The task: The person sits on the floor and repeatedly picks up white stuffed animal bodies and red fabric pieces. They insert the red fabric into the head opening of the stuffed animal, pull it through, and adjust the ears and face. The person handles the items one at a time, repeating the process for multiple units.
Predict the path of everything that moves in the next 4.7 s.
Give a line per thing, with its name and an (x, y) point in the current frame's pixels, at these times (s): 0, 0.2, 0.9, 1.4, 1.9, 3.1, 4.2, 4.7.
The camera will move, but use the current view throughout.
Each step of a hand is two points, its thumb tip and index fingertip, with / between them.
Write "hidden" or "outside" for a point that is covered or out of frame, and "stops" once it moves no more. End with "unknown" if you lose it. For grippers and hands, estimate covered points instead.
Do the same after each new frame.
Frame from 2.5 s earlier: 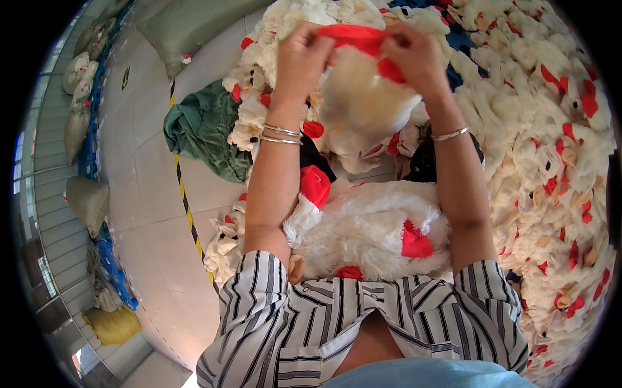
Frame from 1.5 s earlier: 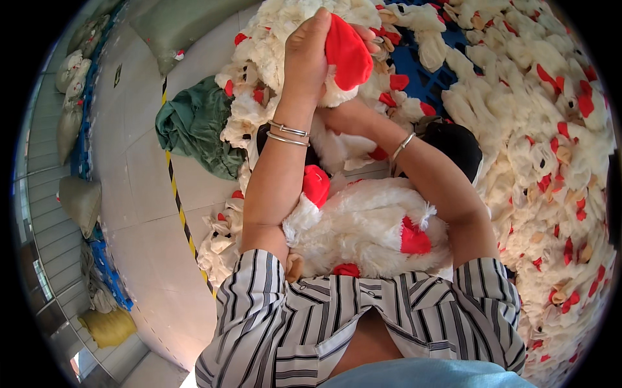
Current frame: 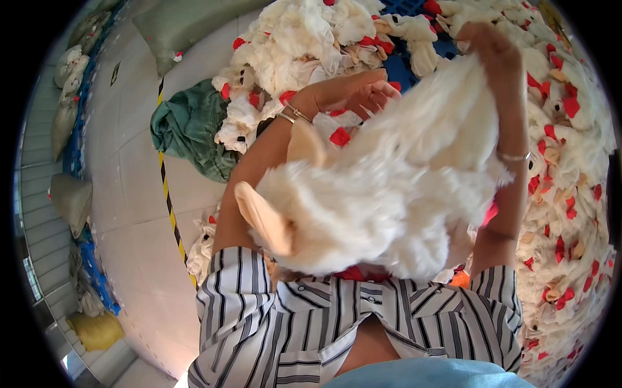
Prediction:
white plush lamb skin with red feet: (423, 145) (440, 63) (440, 55) (417, 41) (366, 73) (384, 67) (373, 77) (338, 67)
white plush lamb skin with red feet: hidden (387, 188) (390, 220) (361, 217) stops
left hand: (385, 76)/(391, 96) (373, 82)/(385, 91) (325, 263)/(336, 242) (377, 41)/(366, 16) (348, 54)/(357, 32) (279, 17)/(289, 21) (354, 55)/(353, 54) (293, 31)/(304, 22)
right hand: (475, 33)/(473, 37) outside outside/(488, 4) outside (374, 54)/(366, 24) (456, 23)/(449, 28) (430, 18)/(416, 19) (364, 46)/(355, 43)

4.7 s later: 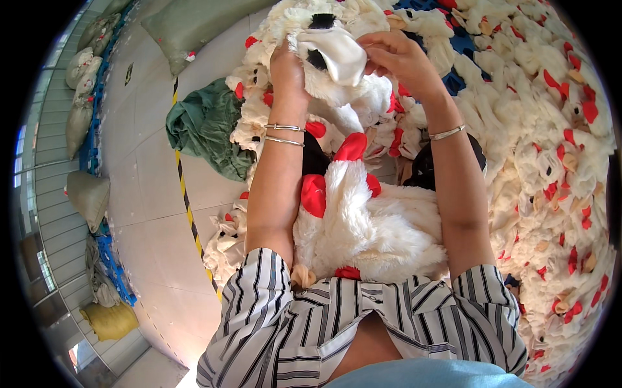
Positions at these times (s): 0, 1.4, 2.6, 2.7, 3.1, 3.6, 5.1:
white plush lamb skin with red feet: (342, 73) (374, 62) (366, 73) (379, 67) (396, 68) (386, 72) (371, 86)
left hand: (295, 36)/(306, 26) (329, 10)/(335, 33) (327, 25)/(332, 22) (356, 42)/(346, 39) (372, 68)/(371, 43) (377, 65)/(374, 39) (368, 53)/(366, 48)
right hand: (370, 48)/(361, 45) (475, 16)/(470, 35) (388, 50)/(382, 52) (402, 40)/(397, 45) (419, 30)/(410, 35) (412, 38)/(401, 27) (395, 40)/(395, 33)

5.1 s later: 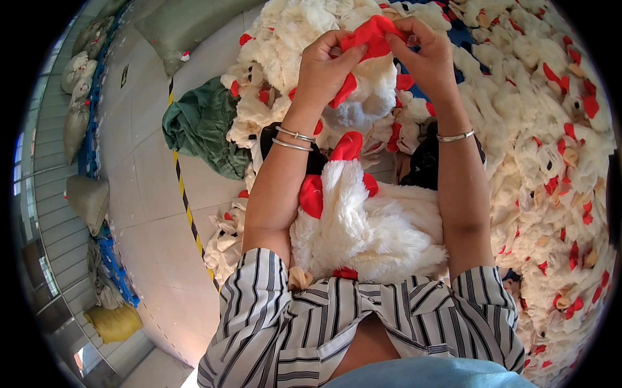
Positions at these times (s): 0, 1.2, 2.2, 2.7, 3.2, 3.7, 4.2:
white plush lamb skin with red feet: (364, 82) (357, 89) (354, 94) (355, 99) (354, 96) stops
left hand: (361, 49)/(358, 43) (313, 22)/(334, 11) (343, 38)/(342, 32) (351, 43)/(348, 39) (339, 33)/(342, 33) (350, 43)/(353, 38) (354, 48)/(358, 50)
right hand: (389, 35)/(389, 27) (370, 49)/(369, 37) (361, 53)/(361, 43) (360, 57)/(354, 55) (370, 47)/(363, 40) (373, 44)/(370, 38) (377, 44)/(367, 36)

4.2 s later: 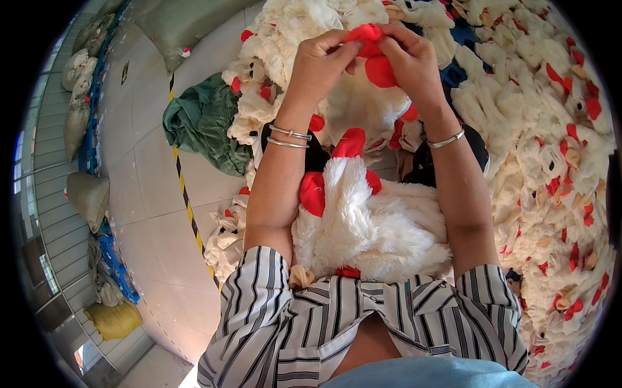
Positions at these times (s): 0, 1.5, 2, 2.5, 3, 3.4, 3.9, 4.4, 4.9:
white plush lamb skin with red feet: (360, 89) (354, 55) (415, 51) hidden hidden hidden hidden hidden hidden
white plush lamb skin with red feet: (367, 225) (367, 225) (367, 225) (374, 232) (439, 104) (385, 81) (323, 33) (356, 61) (381, 94)
left hand: (359, 43)/(363, 45) (343, 33)/(340, 32) (319, 16)/(331, 20) (343, 24)/(353, 27) (360, 64)/(375, 54) (324, 30)/(328, 10) (266, 24)/(288, 6) (320, 26)/(326, 9) (356, 42)/(350, 24)
right hand: (382, 39)/(372, 31) (404, 33)/(400, 24) (490, 4)/outside (347, 199)/(340, 171) outside outside outside/(412, 39) (370, 32)/(360, 31) (363, 73)/(364, 65)

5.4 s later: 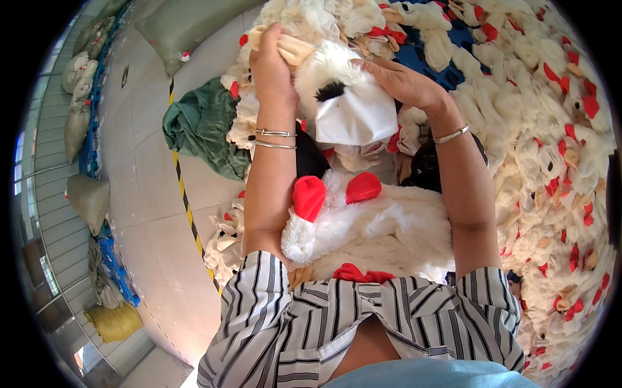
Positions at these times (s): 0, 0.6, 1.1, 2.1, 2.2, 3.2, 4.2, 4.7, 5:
white plush lamb skin with red feet: (345, 102) (351, 68) (362, 63) (354, 102) (354, 102) (360, 89) (349, 81) (370, 72) (343, 66)
left hand: (270, 29)/(283, 32) (236, 30)/(246, 36) (234, 29)/(245, 43) (340, 37)/(351, 45) (341, 38)/(350, 46) (344, 31)/(353, 38) (330, 32)/(343, 36) (360, 63)/(345, 53) (297, 21)/(313, 15)
right hand: (356, 65)/(355, 79) (441, 15)/(433, 11) (461, 7)/(446, 4) (371, 55)/(371, 42) (369, 56)/(370, 44) (381, 30)/(380, 48) (366, 69)/(354, 58) (456, 10)/(443, 16) (377, 61)/(372, 48)

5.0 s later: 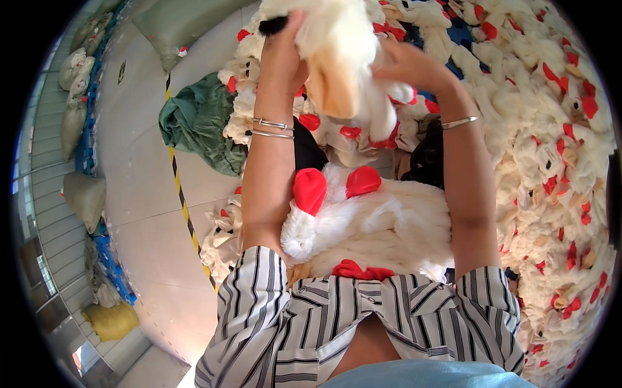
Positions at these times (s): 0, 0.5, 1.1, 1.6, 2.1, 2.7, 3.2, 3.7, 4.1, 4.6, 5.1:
white plush lamb skin with red feet: (345, 58) (388, 60) (361, 65) (364, 90) (365, 80) (359, 86) (357, 88) (353, 88) (356, 83) (359, 97) (357, 85)
left hand: (299, 13)/(315, 8) (385, 68)/(377, 46) (336, 34)/(343, 26) (382, 58)/(374, 36) (361, 47)/(357, 41) (349, 46)/(357, 36) (355, 47)/(354, 41) (359, 51)/(354, 48) (334, 38)/(332, 37) (343, 41)/(345, 35) (303, 19)/(321, 15)
right hand: (378, 55)/(373, 42) (417, 15)/(399, 13) (406, 29)/(391, 22) (400, 27)/(378, 19) (391, 22)/(381, 21) (372, 43)/(370, 36) (372, 41)/(371, 39) (374, 39)/(367, 39) (393, 37)/(398, 26) (395, 48)/(385, 37) (371, 43)/(371, 39)

